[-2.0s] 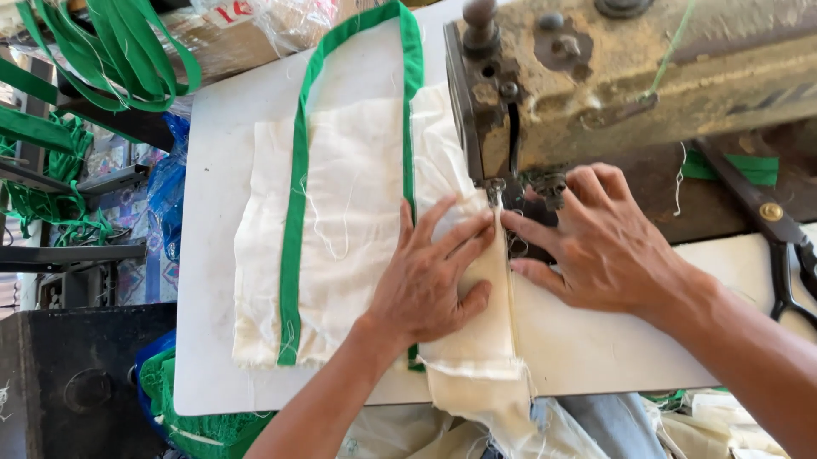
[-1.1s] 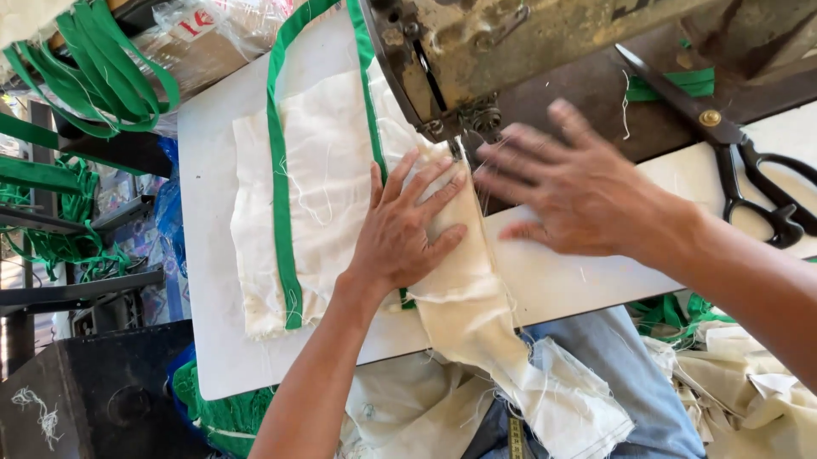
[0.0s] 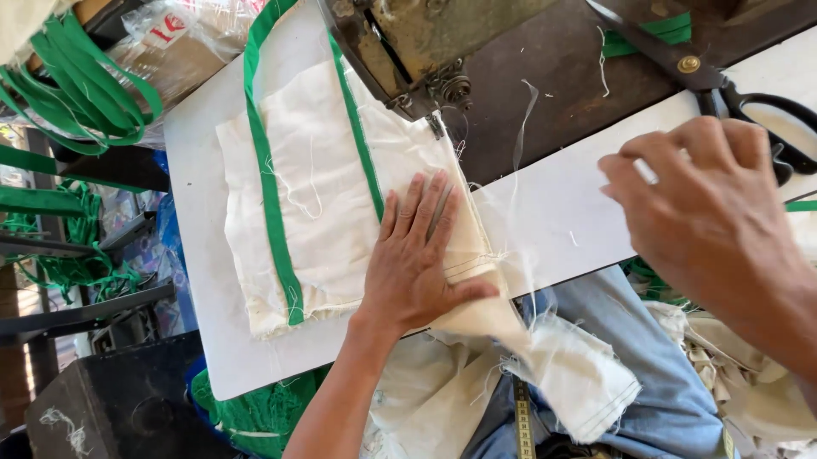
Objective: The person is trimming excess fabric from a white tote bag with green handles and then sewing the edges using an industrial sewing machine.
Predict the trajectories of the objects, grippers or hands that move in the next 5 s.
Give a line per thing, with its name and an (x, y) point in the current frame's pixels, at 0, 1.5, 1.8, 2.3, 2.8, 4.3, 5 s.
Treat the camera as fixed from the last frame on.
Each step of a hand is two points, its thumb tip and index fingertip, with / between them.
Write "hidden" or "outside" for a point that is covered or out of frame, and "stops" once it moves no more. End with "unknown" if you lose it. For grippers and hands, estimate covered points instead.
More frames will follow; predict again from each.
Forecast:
white tote bag with green handles: (351, 198) (344, 206) (348, 212) (353, 215) (365, 215) (357, 204) (362, 205)
large black scissors: (689, 65) (573, 375) (541, 347) (636, 445) (642, 439) (674, 21) (674, 21)
left hand: (494, 284)/(455, 189) (502, 311)/(451, 185) (498, 315)/(449, 189) (501, 309)/(453, 189) (502, 308)/(458, 189) (490, 287)/(457, 189) (483, 308)/(476, 263)
right hand: (595, 220)/(584, 199) (607, 443)/(603, 388) (544, 437)/(554, 356) outside/(642, 451) outside/(643, 449) (525, 374)/(542, 327) (479, 411)/(476, 392)

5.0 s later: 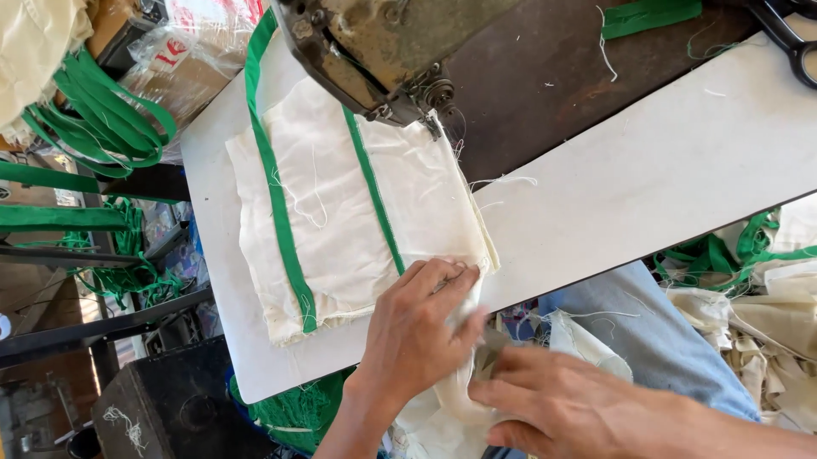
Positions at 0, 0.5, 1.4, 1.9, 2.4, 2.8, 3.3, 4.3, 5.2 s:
white tote bag with green handles: (357, 217) (344, 215) (336, 206) (339, 202) (335, 198) (332, 206) (327, 207) (331, 208) (330, 196)
left hand: (485, 316)/(478, 268) (442, 294)/(443, 281) (287, 317)/(277, 321) (285, 324)/(260, 329) (307, 313)/(276, 307) (459, 280)/(468, 277) (457, 264)/(457, 285) (460, 258)/(464, 241) (442, 206)/(451, 175)
right hand: (483, 422)/(483, 401) (511, 273)/(482, 261) (493, 271)/(477, 262) (486, 279)/(483, 264) (492, 274)/(478, 264) (482, 269)/(481, 261) (475, 271)/(468, 260) (486, 275)/(490, 270) (478, 247)/(475, 243)

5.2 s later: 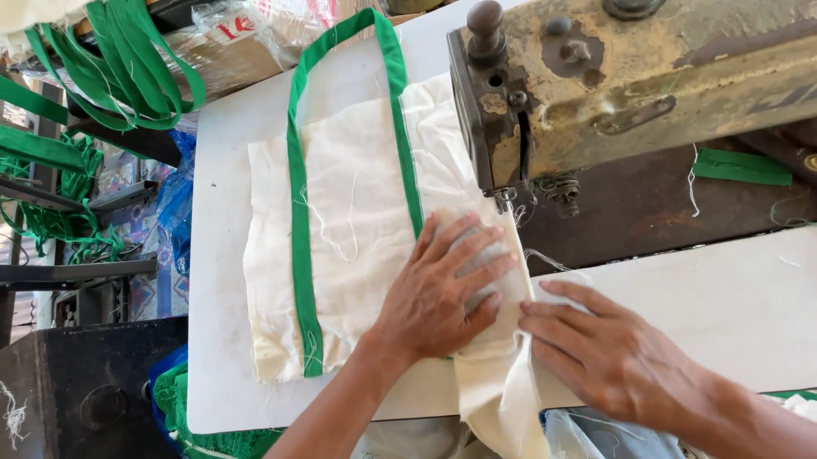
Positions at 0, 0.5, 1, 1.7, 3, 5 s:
white tote bag with green handles: (380, 242) (378, 220) (376, 198) (389, 179) (376, 152) (353, 139)
left hand: (500, 290)/(513, 258) (490, 272)/(505, 249) (488, 247)/(500, 226) (508, 265)/(511, 248) (482, 229)/(501, 219) (423, 182)/(422, 154)
right hand: (536, 349)/(529, 341) (523, 310)/(524, 308) (513, 276)/(520, 275) (530, 294)/(527, 262) (523, 271)/(518, 230) unknown

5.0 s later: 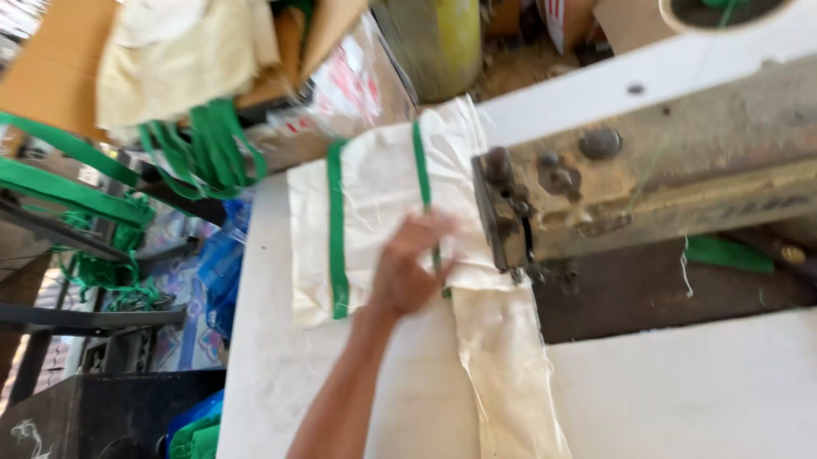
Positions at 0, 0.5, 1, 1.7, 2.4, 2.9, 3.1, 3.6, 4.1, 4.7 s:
white tote bag with green handles: (396, 217) (412, 365) (464, 403) (452, 399) (451, 403) (446, 402) (447, 406) (447, 394) (448, 385) (444, 388)
left hand: (453, 254)/(452, 230) (440, 446)/(370, 388) (499, 323)/(489, 296) (453, 273)/(460, 256) (493, 277)/(452, 250) (492, 269)/(477, 269) (497, 276)/(478, 272) (474, 274)/(474, 267) (473, 279)/(475, 277) (473, 273)/(472, 263)

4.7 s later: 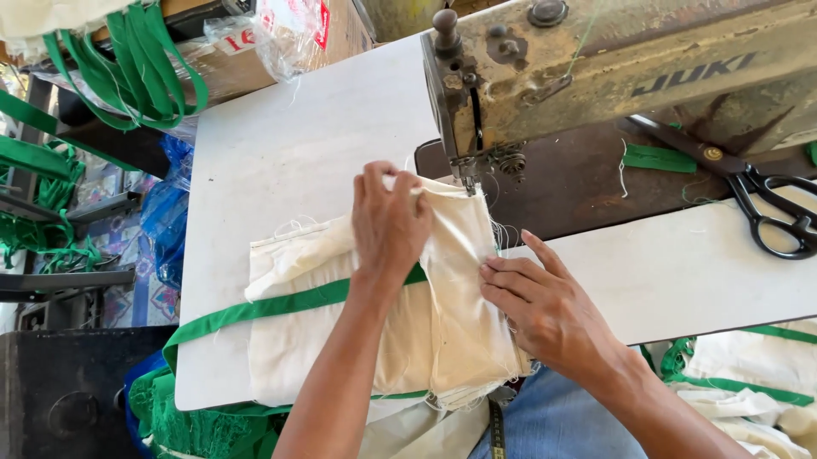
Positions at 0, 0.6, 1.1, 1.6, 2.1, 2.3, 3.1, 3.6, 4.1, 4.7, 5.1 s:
white tote bag with green handles: (389, 306) (391, 304) (381, 292) (382, 303) (370, 325) (382, 320) (392, 306) (399, 306) (402, 304) (411, 309) (430, 319)
left hand: (419, 199)/(417, 189) (449, 196)/(460, 194) (447, 194)/(456, 194) (450, 208)/(453, 200) (477, 302)/(484, 258) (500, 396)/(501, 358) (466, 366)/(460, 305) (467, 369)/(461, 307) (471, 371)/(461, 305) (507, 435)/(511, 438) (508, 450)/(509, 455)
right hand: (505, 297)/(483, 293) (505, 295)/(482, 287) (503, 295)/(476, 283) (510, 273)/(473, 264) (504, 436)/(496, 425) outside (513, 412)/(528, 389) (583, 392)/(566, 402) (505, 424)/(529, 381) (533, 419)/(519, 403) (547, 407)/(557, 379)

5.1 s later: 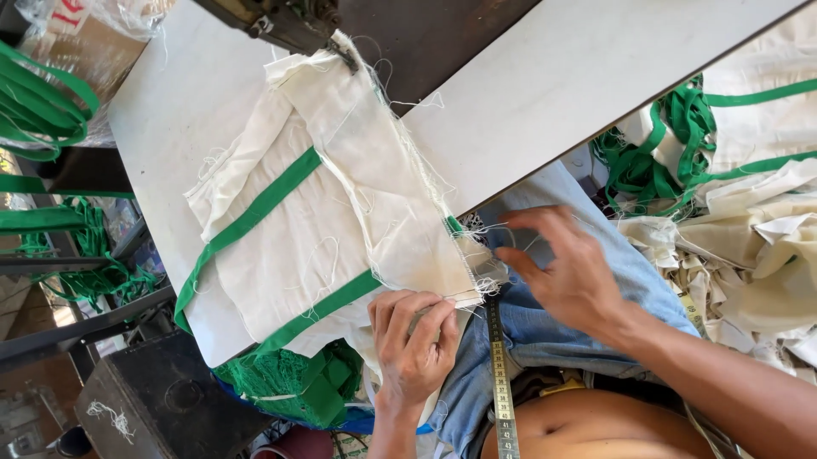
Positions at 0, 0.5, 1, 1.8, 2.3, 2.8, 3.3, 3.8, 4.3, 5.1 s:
white tote bag with green handles: (332, 210) (338, 216) (338, 218) (335, 230) (317, 229) (310, 226) (315, 212) (299, 199) (320, 201) (295, 192)
left hand: (450, 301)/(454, 306) (454, 306)/(456, 306) (455, 318)/(452, 314) (445, 324)/(443, 323) (453, 314)/(453, 312) (390, 165)/(375, 115) (375, 161)/(364, 106) (323, 169)/(300, 120) (197, 347)/(208, 339) (393, 157)/(405, 125)
right hand: (496, 251)/(502, 221) (487, 290)/(491, 261) (492, 294)/(489, 256) (489, 295)/(479, 295) (493, 315)/(486, 315) (479, 317)/(486, 315) (483, 281)/(464, 280) (465, 248)/(440, 239) (454, 248)/(447, 247) (442, 259)/(453, 266)

